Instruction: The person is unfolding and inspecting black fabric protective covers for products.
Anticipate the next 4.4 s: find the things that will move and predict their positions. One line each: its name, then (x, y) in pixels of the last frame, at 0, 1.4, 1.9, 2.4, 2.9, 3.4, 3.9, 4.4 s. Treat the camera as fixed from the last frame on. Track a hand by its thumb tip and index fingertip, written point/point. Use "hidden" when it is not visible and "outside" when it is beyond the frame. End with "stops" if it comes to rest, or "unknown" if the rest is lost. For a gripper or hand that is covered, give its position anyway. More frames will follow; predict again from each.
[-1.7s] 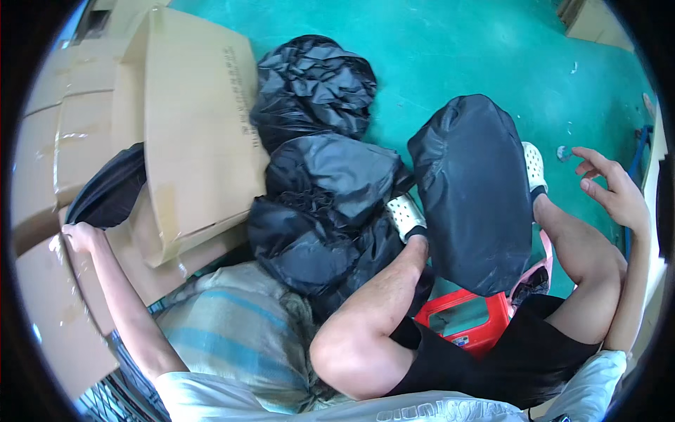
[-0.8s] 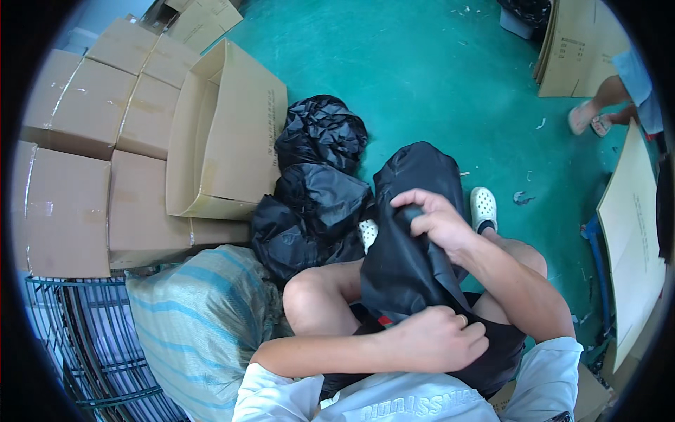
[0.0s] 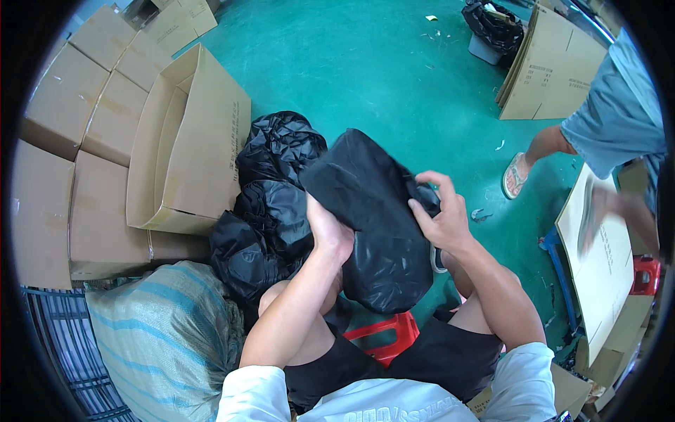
black fabric cover: (361, 190) (337, 200) (351, 211) (375, 175) (377, 178) (376, 180) (391, 184) (380, 193)
left hand: (307, 178)/(342, 166) (289, 225)/(325, 175) (283, 216)/(311, 167) (289, 192)/(304, 149) (299, 156)/(312, 148) (296, 153)/(320, 146) (334, 169)/(342, 156) (316, 162)/(329, 162)
right hand: (413, 200)/(422, 182) (395, 216)/(390, 212) (387, 224)/(374, 210) (465, 172)/(441, 159) (461, 178)/(440, 158) (448, 183)/(444, 147) (454, 165)/(450, 139) (450, 168)/(454, 138)

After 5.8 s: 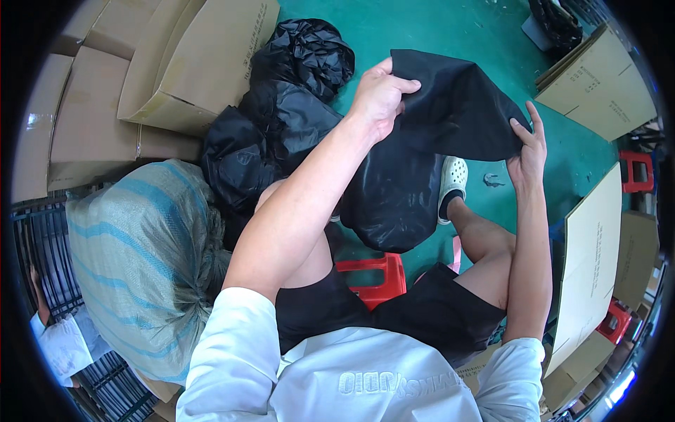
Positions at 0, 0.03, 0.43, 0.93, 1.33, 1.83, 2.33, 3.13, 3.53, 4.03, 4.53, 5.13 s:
black fabric cover: (456, 105) (454, 104) (449, 106) (455, 105) (464, 101) (502, 172) (507, 155) (484, 111) outside hidden hidden hidden
left hand: (418, 79)/(420, 62) (417, 82)/(421, 63) (411, 84)/(415, 65) (396, 57)/(393, 52) (420, 74)/(427, 62) (463, 244)/(470, 242) (447, 158)/(454, 164) (418, 102)/(410, 88) (300, 3)/outside (294, 82)/(303, 86) (365, 143)/(360, 135) (249, 173)/(229, 169)
right hand: (516, 119)/(526, 102) (515, 119)/(525, 102) (512, 122)/(521, 102) (524, 115)/(525, 99) (524, 120)/(521, 102) (532, 145)/(537, 137) (552, 157)/(555, 161) (493, 144)/(496, 127) (484, 139)/(483, 129) (473, 147)/(474, 135) (463, 164)/(463, 152) (478, 168)/(478, 156)

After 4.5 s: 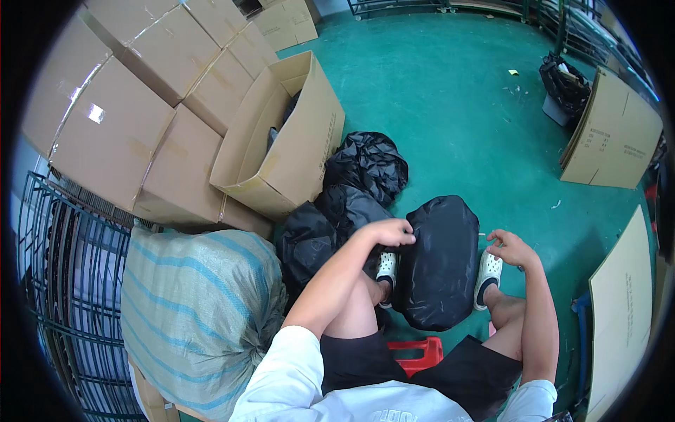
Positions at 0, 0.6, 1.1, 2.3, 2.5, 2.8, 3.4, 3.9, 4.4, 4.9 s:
black fabric cover: (306, 241) (312, 239) (310, 241) (386, 206) (479, 224) (469, 223) (497, 227) (495, 230) (489, 234) (499, 216)
left hand: (415, 241)/(411, 234) (317, 259)/(300, 252) (292, 243)/(291, 248) (350, 134)/(368, 141) (441, 184)/(453, 195) (448, 179)/(449, 185) (448, 232)/(464, 219) (408, 233)/(431, 211) (453, 220)/(458, 225) (412, 168)/(435, 173)
right hand: (490, 251)/(490, 242) (501, 252)/(501, 243) (493, 254)/(494, 243) (450, 273)/(450, 242) (438, 253)/(456, 218) (480, 223)/(470, 208) (522, 216)/(508, 210) (526, 230)/(513, 219) (506, 218)/(497, 214) (528, 230)/(514, 214)

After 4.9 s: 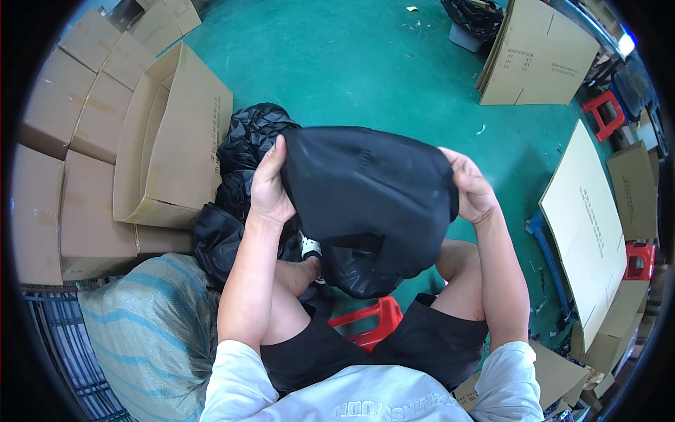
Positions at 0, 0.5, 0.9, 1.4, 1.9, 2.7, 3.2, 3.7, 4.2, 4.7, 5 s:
black fabric cover: (369, 192) (364, 189) (368, 175) (392, 324) (367, 211) (361, 193) (361, 185) (386, 189) (435, 183) (457, 155) (429, 155)
left hand: (276, 138)/(306, 135) (287, 127)/(297, 133) (272, 141)/(289, 137) (269, 409)/(294, 419) (288, 156)/(292, 161) (289, 151)/(286, 153) (256, 140)/(279, 129) (395, 184)/(394, 136) (356, 199)/(362, 188) (332, 164)/(369, 156) (386, 186)/(419, 200)
right hand: (448, 175)/(426, 157) (436, 143)/(433, 146) (456, 148)/(452, 152) (489, 321)/(481, 318) (430, 173)/(424, 174) (429, 162)/(425, 158) (432, 155)/(422, 162) (385, 214)/(394, 137) (517, 145)/(495, 125) (534, 155)/(517, 130) (488, 151)/(444, 127)

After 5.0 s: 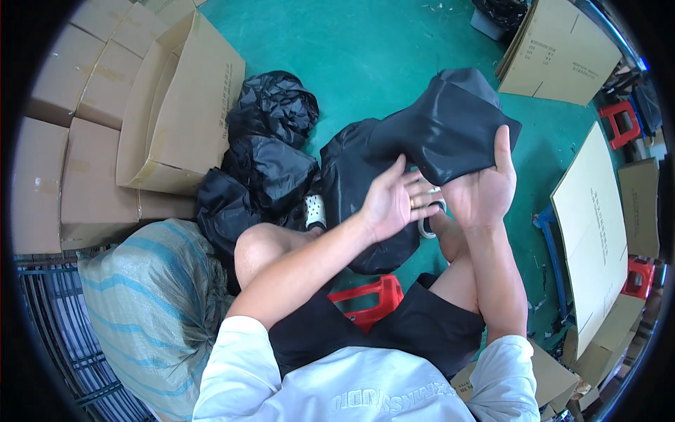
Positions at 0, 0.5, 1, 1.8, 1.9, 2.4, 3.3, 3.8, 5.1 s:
black fabric cover: (448, 127) (410, 128) (311, 123) (426, 147) (451, 158) (433, 166) (393, 177) (384, 174) (367, 169)
left hand: (399, 156)/(432, 176) (383, 134)/(426, 133) (375, 157)/(371, 138) (385, 169)/(384, 177) (396, 195)/(393, 202) (358, 132)/(383, 132) (339, 172)/(357, 141) (330, 131)/(349, 133) (319, 145)/(321, 146)
right hand: (509, 130)/(465, 100) (474, 122)/(422, 103) (450, 117)/(441, 103) (474, 119)/(481, 99) (487, 127)/(488, 103) (492, 172)/(469, 108) (475, 144)/(468, 124) (431, 151)/(419, 146) (402, 162)/(404, 160)

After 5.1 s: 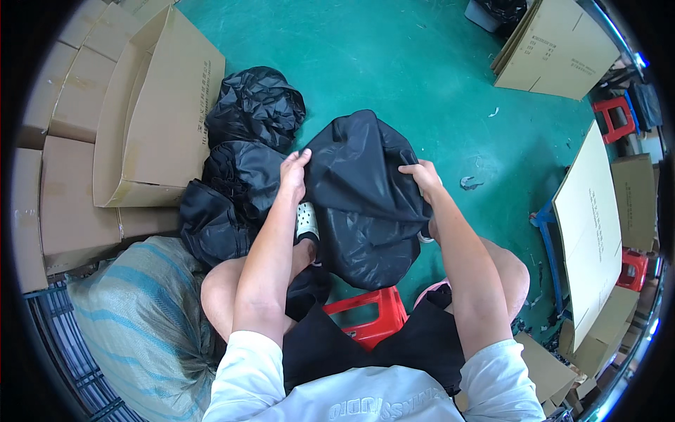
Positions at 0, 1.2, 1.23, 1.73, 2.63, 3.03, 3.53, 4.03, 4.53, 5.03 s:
black fabric cover: (361, 174) (353, 179) (355, 181) (355, 194) (360, 183) (372, 193) (364, 198) (362, 202) (352, 199) (359, 200)
left hand: (308, 150)/(309, 150) (311, 195)/(315, 192) (308, 196)/(313, 194) (312, 240)/(311, 242) (294, 173)/(296, 175) (316, 186)/(317, 182) (345, 256)/(346, 254) (355, 281)/(354, 283) (333, 270)/(329, 269) (312, 197)/(307, 201)
right hand: (399, 166)/(400, 163) (403, 195)/(405, 194) (402, 199)/(405, 198) (410, 223)/(425, 209) (425, 195)/(422, 193) (429, 218)/(435, 212) (412, 237)/(407, 234) (419, 241)/(414, 249) (407, 244)/(405, 244) (410, 224)/(425, 218)

